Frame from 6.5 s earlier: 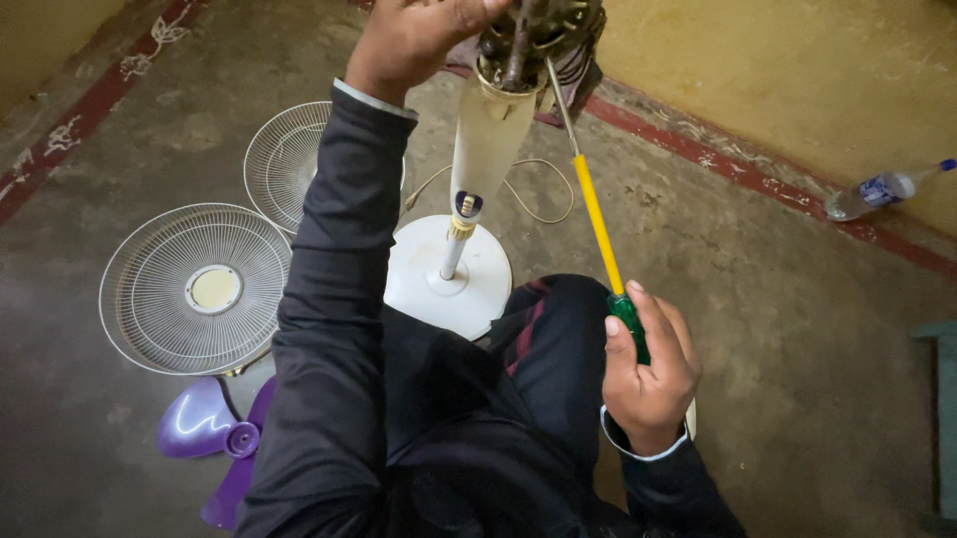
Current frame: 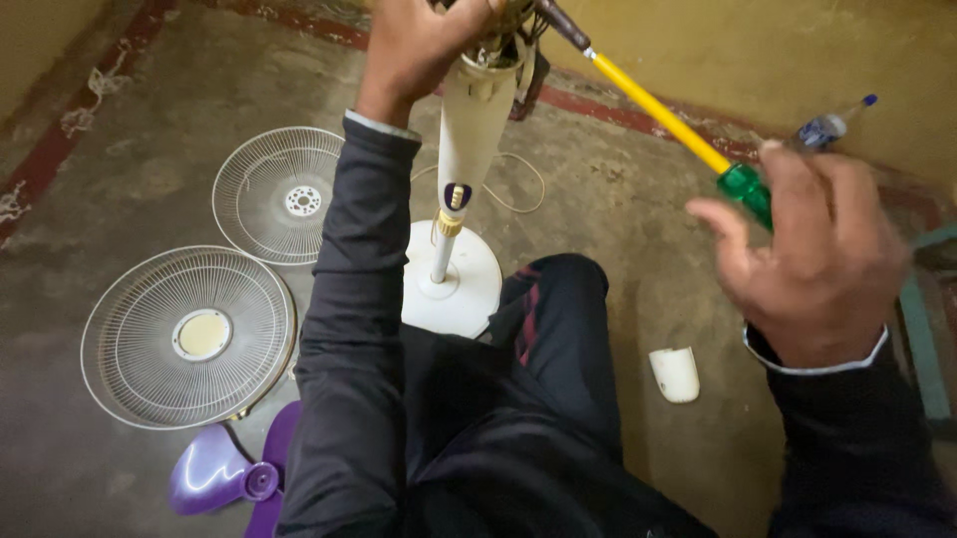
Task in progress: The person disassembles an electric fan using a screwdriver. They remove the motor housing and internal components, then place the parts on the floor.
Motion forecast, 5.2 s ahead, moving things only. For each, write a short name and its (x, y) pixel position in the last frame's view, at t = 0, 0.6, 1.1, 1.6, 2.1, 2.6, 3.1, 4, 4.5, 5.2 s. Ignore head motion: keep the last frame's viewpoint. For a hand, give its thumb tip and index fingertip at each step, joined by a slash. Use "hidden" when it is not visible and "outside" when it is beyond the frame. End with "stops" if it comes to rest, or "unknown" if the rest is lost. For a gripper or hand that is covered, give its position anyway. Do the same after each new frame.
yellow screwdriver with green handle: (658, 112) (668, 105) (660, 108) (667, 101) (664, 104) (671, 101) (672, 96) (664, 106) (653, 120) (666, 93)
right hand: (719, 207)/(775, 178) (746, 197)/(783, 164) (728, 202)/(768, 171) (745, 186)/(791, 150) (743, 182)/(779, 154) (738, 186)/(758, 157) (752, 157)/(784, 126) (764, 171)/(772, 128) (727, 200)/(725, 190) (744, 154)/(767, 118)

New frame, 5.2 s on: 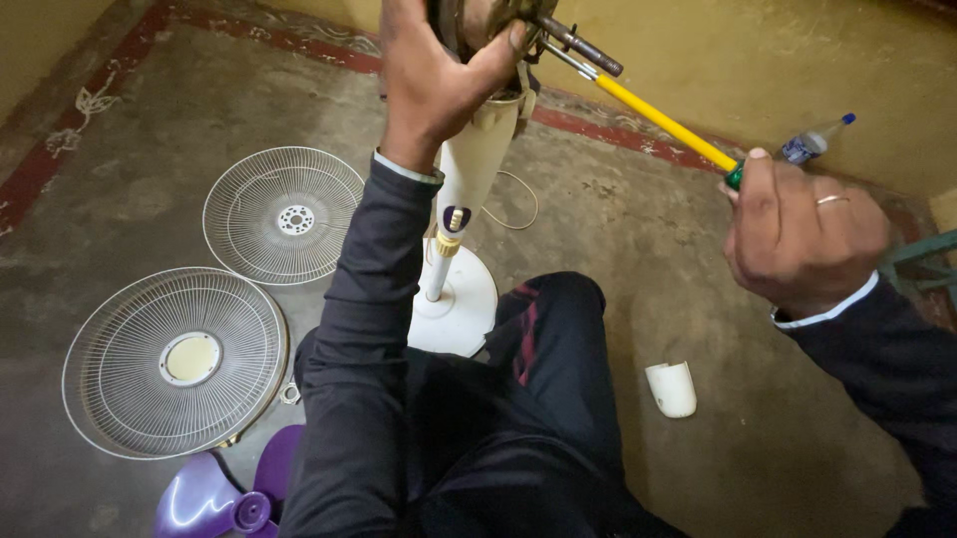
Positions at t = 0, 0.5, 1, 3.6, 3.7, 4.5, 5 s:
yellow screwdriver with green handle: (667, 124) (659, 138) (666, 119) (664, 192) (640, 224) (615, 190) (614, 186)
left hand: (519, 31)/outside (515, 33)/outside (506, 35)/outside (507, 49)/(470, 13) (502, 60)/(475, 13) (485, 76)/(440, 5) (488, 62)/(441, 8)
right hand: (741, 181)/(763, 149) (733, 186)/(713, 199) (736, 164)/(781, 132) (723, 264)/(716, 239) (688, 289)/(680, 265) (665, 279)/(684, 255) (669, 271)/(686, 248)

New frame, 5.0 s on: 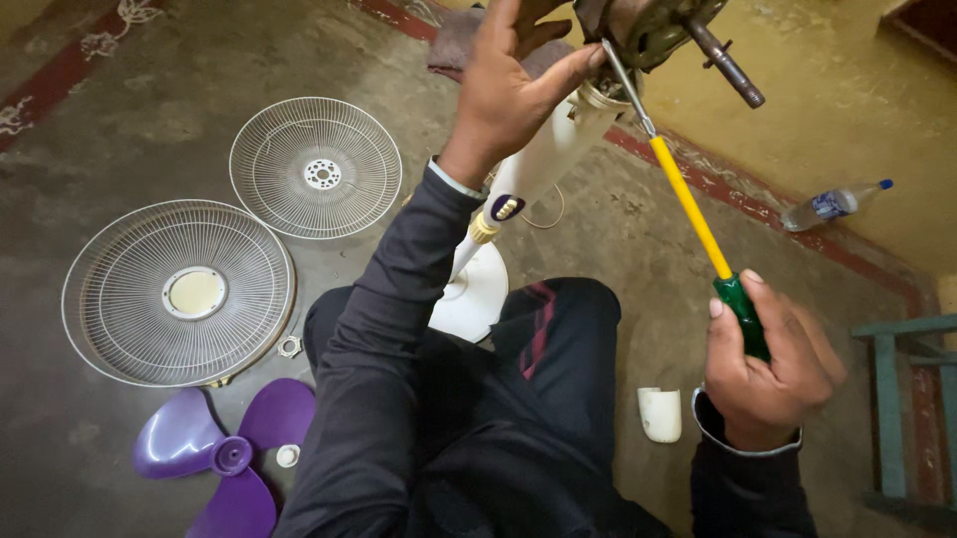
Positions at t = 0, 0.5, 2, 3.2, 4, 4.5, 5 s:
yellow screwdriver with green handle: (689, 206) (689, 205) (722, 211) (740, 200) (761, 198) (783, 203) (780, 197)
white pedestal fan with exposed motor: (546, 151) (545, 151) (551, 137) (556, 133) stops
right hand: (724, 302)/(751, 283) (727, 301)/(752, 281) (796, 322)/(820, 305) (793, 322)/(822, 308) (827, 329)/(860, 322) (863, 338)/(886, 314) (837, 341)/(886, 318)

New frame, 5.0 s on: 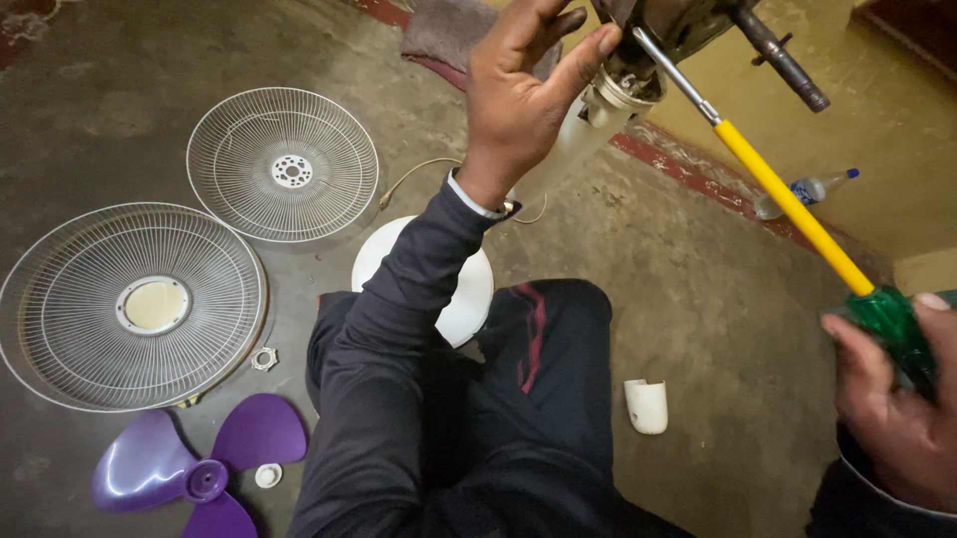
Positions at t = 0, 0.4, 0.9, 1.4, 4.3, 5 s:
yellow screwdriver with green handle: (792, 208) (791, 214) (791, 208) (776, 200) hidden (816, 129)
left hand: (604, 44)/outside (603, 47)/(590, 0) (631, 74)/outside (696, 42)/outside (695, 34)/outside (694, 25)/outside
right hand: (855, 357)/(907, 335) (860, 358)/(896, 333) (868, 346)/(905, 331) (848, 329)/(902, 296) unknown

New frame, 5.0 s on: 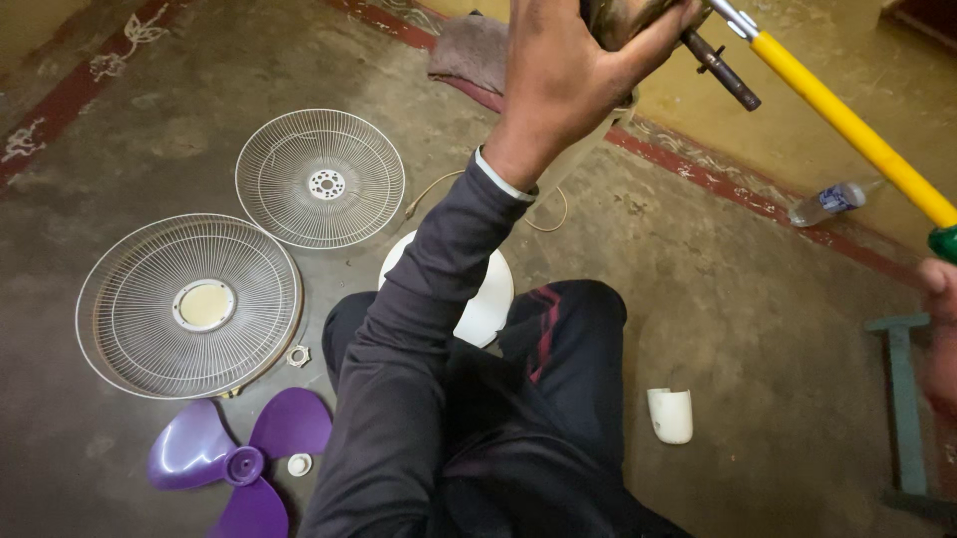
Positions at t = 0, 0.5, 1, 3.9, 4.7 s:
yellow screwdriver with green handle: (849, 124) (852, 136) (851, 126) (866, 208) (629, 260)
white pedestal fan with exposed motor: (565, 152) (569, 151) (566, 151) (571, 161) (581, 169)
left hand: (684, 22)/outside (695, 15)/outside (692, 13)/outside (637, 4)/outside (400, 102)/(521, 31)
right hand: (933, 290)/(924, 292) (911, 287)/(894, 283) (925, 291)/(914, 275) (852, 307)/(880, 298) (636, 313)/(625, 298)

